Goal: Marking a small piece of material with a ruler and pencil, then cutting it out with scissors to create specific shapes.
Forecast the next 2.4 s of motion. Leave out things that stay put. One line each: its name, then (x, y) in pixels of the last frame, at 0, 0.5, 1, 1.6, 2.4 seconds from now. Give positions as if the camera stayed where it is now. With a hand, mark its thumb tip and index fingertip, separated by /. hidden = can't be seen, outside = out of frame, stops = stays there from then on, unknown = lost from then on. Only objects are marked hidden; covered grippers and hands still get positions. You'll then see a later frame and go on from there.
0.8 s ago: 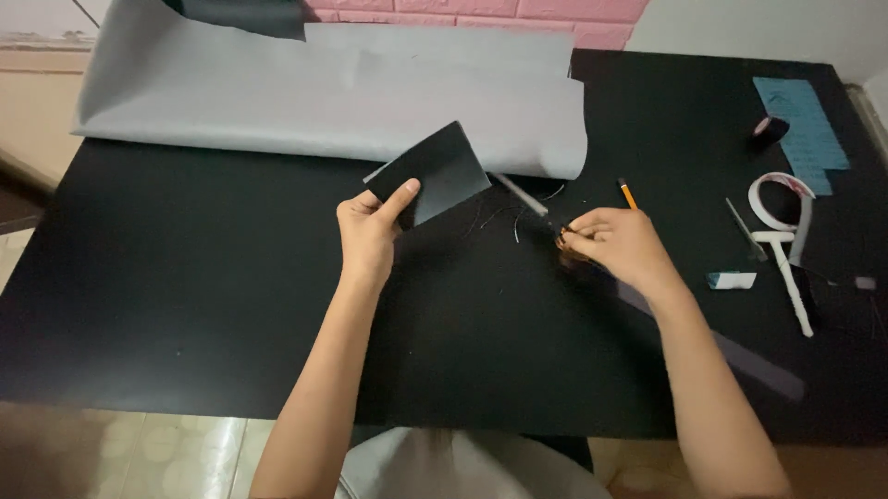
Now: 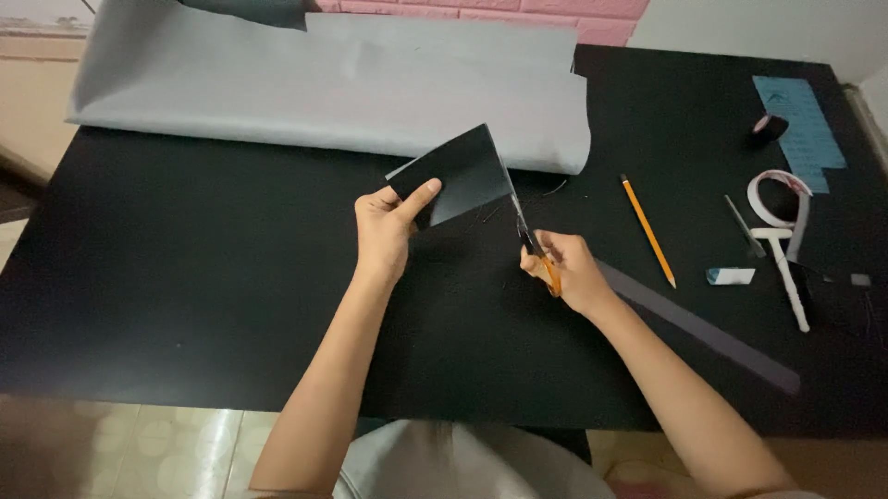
left hand: (430, 191)/(425, 195) (434, 191)/(428, 193) (430, 190)/(425, 194) (429, 190)/(425, 192) (449, 193)/(405, 225)

